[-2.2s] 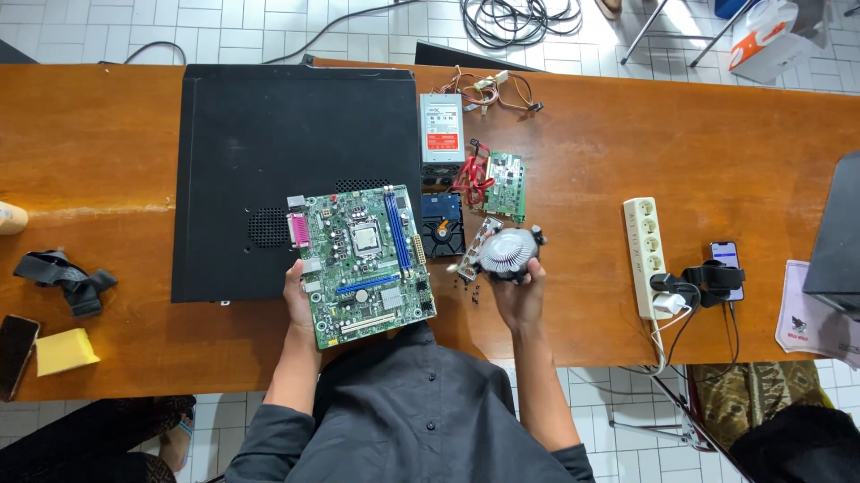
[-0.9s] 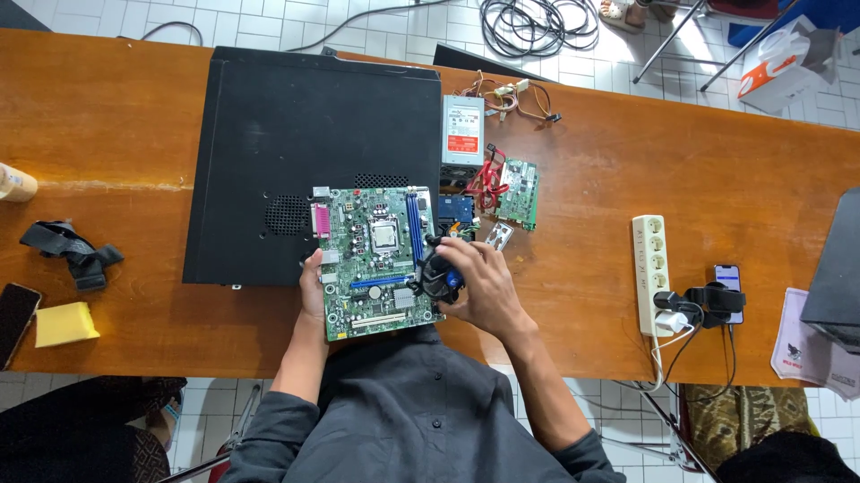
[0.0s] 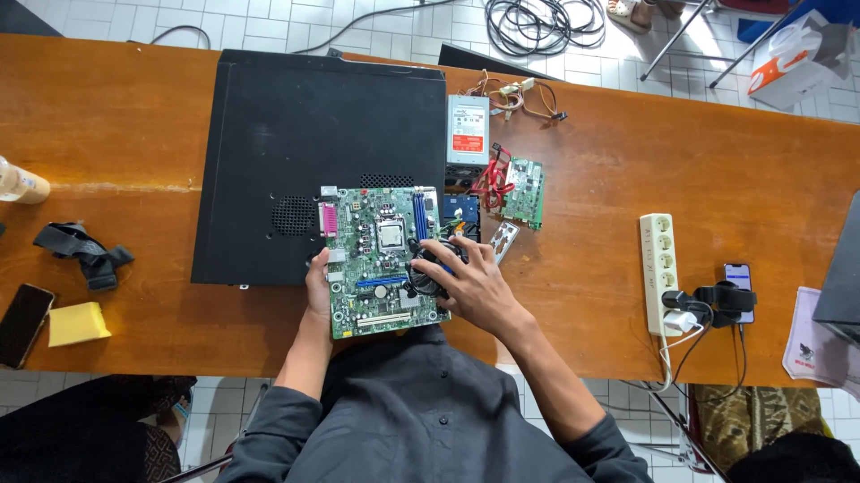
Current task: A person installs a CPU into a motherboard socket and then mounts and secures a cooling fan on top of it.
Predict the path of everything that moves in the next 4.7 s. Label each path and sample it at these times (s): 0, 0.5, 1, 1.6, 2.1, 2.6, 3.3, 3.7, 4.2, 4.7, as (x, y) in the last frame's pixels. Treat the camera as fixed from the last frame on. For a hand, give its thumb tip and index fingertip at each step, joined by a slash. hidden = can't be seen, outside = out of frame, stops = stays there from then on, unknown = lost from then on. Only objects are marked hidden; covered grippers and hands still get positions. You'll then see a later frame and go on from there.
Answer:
green motherboard: (383, 262) (384, 263) (384, 264) (383, 264) (385, 264) (384, 263) (383, 263) (382, 263) (386, 268) (410, 274)
round CPU cooler fan: (435, 270) (433, 267) (430, 266) (427, 266) (443, 250) (463, 244) (473, 247) (472, 248) (456, 259) (428, 270)
left hand: (325, 241)/(351, 242) (325, 249)/(343, 247) (330, 245)/(357, 241) (321, 249)/(348, 246) (320, 253)/(332, 252) (331, 257)/(347, 255) (316, 263)/(336, 260) (321, 259)/(343, 257) (334, 259)/(355, 257) (355, 280)/(359, 264)
right hand: (445, 294)/(413, 260) (444, 293)/(411, 257) (438, 293)/(405, 256) (436, 294)/(406, 252) (431, 279)/(446, 220) (444, 260)/(472, 215) (457, 261)/(490, 221) (454, 268)/(487, 222) (445, 292)/(462, 227) (431, 305)/(422, 239)

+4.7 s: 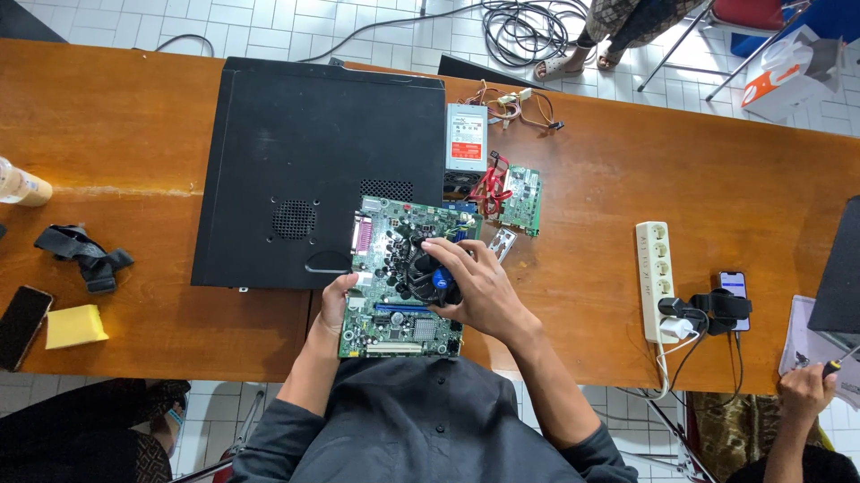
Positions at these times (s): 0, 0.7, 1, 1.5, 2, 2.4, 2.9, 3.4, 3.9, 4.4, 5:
green motherboard: (410, 279) (421, 282) (425, 288) (429, 291) (430, 292) (431, 296) (424, 293) (436, 271) (430, 283) stops
round CPU cooler fan: (430, 272) (441, 266) (445, 260) (449, 257) (449, 256) (452, 254) (451, 257) (458, 286) (450, 301) (448, 310) (446, 313)
left hand: (356, 285)/(359, 269) (369, 282)/(377, 264) (395, 273)/(405, 249) (382, 233)/(419, 237) (374, 228)/(420, 240) (380, 242)/(414, 233) (374, 263)/(402, 258) (397, 340)/(423, 279) (393, 335)/(406, 293) (382, 337)/(396, 315) (378, 330)/(388, 326)
right hand: (432, 307)/(424, 242) (444, 305)/(432, 227) (448, 301)/(446, 215) (452, 297)/(449, 210) (451, 294)/(453, 203) (447, 288)/(458, 200) (447, 302)/(466, 200) (452, 311)/(481, 276) (449, 327)/(469, 311) (448, 336)/(475, 324) (451, 342)/(474, 331)

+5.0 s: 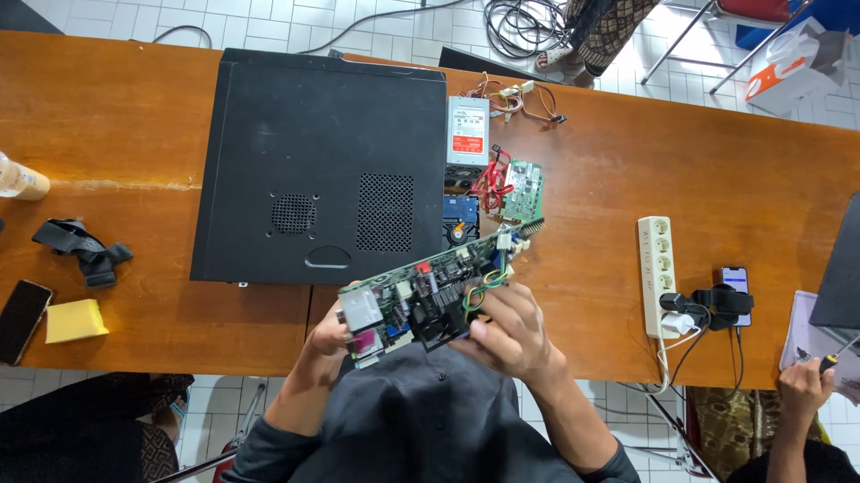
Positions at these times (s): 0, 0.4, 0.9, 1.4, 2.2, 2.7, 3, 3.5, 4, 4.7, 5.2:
green motherboard: (430, 283) (422, 302) (420, 301) (422, 294) (428, 277) (452, 312) (459, 303) (451, 277) (444, 277) (445, 280) (448, 285)
round CPU cooler fan: (445, 310) (444, 332) (438, 327) (442, 316) (462, 277) (490, 289) (488, 290) (454, 290) (458, 287) (459, 297) (461, 300)
left hand: (375, 327)/(386, 323) (378, 309)/(388, 313) (353, 292)/(358, 299) (385, 318)/(388, 327) (421, 347)/(432, 344) (459, 431)/(444, 299) (376, 369)/(431, 264) (466, 335)/(429, 260) (455, 327)/(443, 283) (458, 332)/(446, 288) (457, 336)/(446, 294)
right hand: (449, 338)/(472, 328) (448, 368)/(447, 368) (441, 358)/(453, 355) (443, 343)/(450, 339) (431, 315)/(493, 221) (469, 335)/(512, 239) (468, 337)/(508, 236) (439, 323)/(457, 255) (446, 318)/(460, 254) (439, 332)/(454, 267) (440, 336)/(453, 271)

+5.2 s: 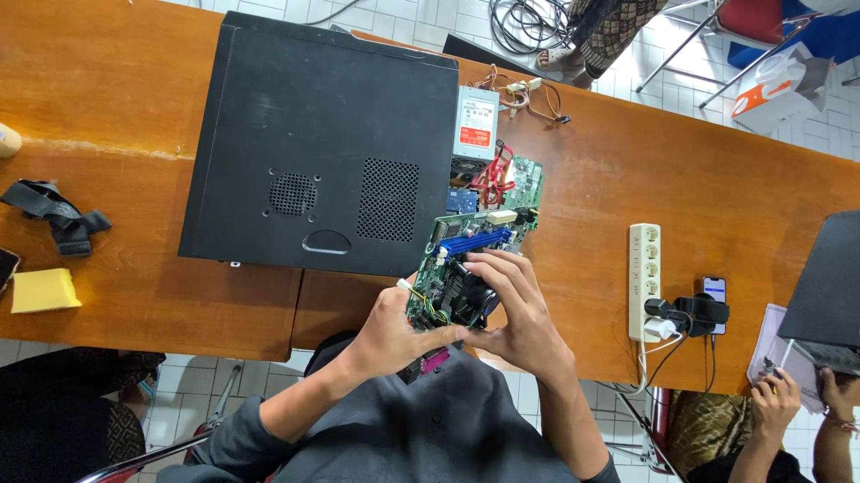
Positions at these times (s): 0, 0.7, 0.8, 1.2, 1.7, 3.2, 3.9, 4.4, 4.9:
round CPU cooler fan: (469, 295) (463, 295) (461, 291) (453, 296) (450, 295) (453, 306) (452, 296) stops
left hand: (463, 331)/(452, 288) (451, 312)/(444, 270) (449, 308)/(444, 267) (463, 303)/(424, 244) (451, 299)/(435, 284) (451, 315)/(439, 291) (446, 305)/(440, 273) (443, 305)/(437, 271) (446, 302)/(432, 272)
right hand: (444, 330)/(465, 266) (453, 325)/(457, 261) (450, 318)/(456, 260) (435, 329)/(448, 265) (430, 334)/(450, 269) (447, 307)/(466, 288) (448, 289)/(464, 288) (444, 286)/(459, 285) (442, 287)/(455, 280)

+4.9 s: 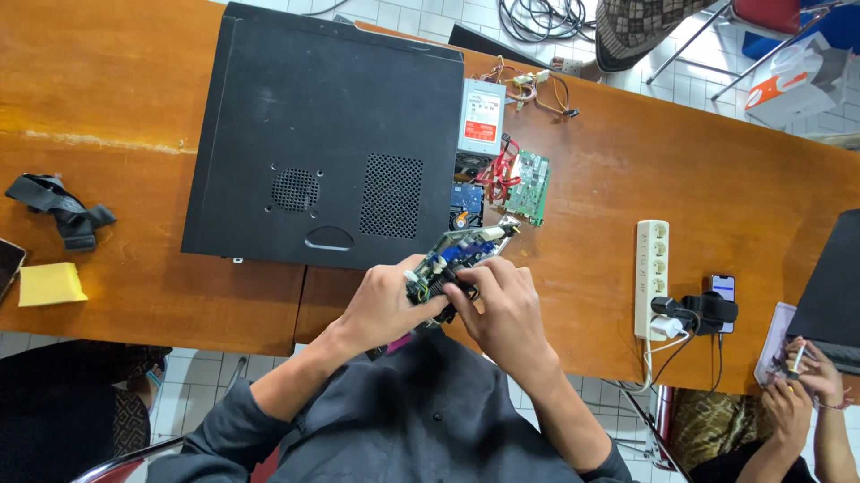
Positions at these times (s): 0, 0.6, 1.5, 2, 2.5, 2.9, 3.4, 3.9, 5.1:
left hand: (450, 299)/(436, 268) (447, 292)/(440, 275) (453, 305)/(451, 268) (456, 301)/(453, 261) (449, 297)/(442, 264) stops
right hand: (447, 284)/(459, 276) (445, 277)/(458, 272) (454, 287)/(466, 289) (458, 282)/(472, 291) (452, 283)/(456, 275) (448, 284)/(458, 276) (451, 277)/(462, 274) (449, 284)/(459, 276) (472, 264)/(463, 254)

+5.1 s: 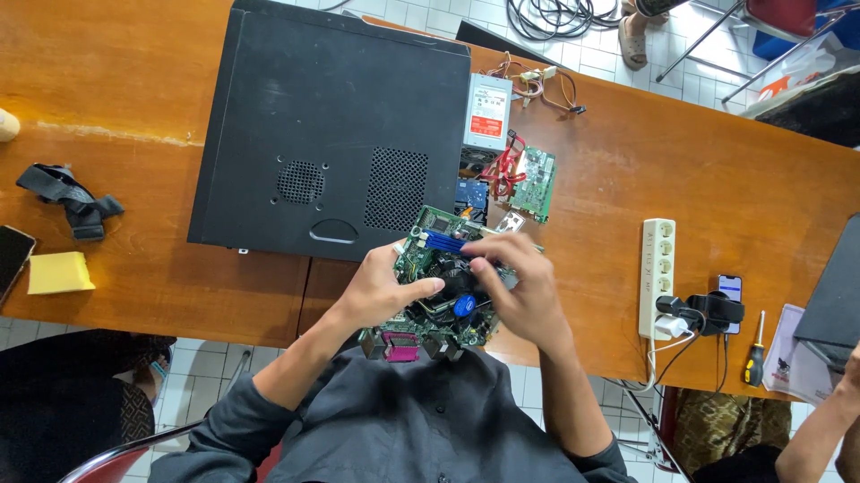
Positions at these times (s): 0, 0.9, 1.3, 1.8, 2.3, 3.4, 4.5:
green motherboard: (441, 284) (458, 273) (460, 271) (458, 269) (463, 270) (471, 272) (451, 257)
round CPU cooler fan: (451, 290) (450, 289) (450, 293) (451, 292) (455, 296) (460, 305) (426, 261)
left hand: (439, 286)/(439, 257) (425, 296)/(417, 263) (430, 307)/(411, 298) (437, 303)/(419, 293) (436, 312)/(418, 300) (433, 319)/(411, 312) (399, 252)/(377, 257)
right hand: (474, 258)/(466, 248) (489, 275)/(484, 265) (483, 286)/(488, 277) (485, 282)/(490, 273) (487, 290)/(494, 278) (492, 295)/(571, 243) (526, 260)/(580, 215)

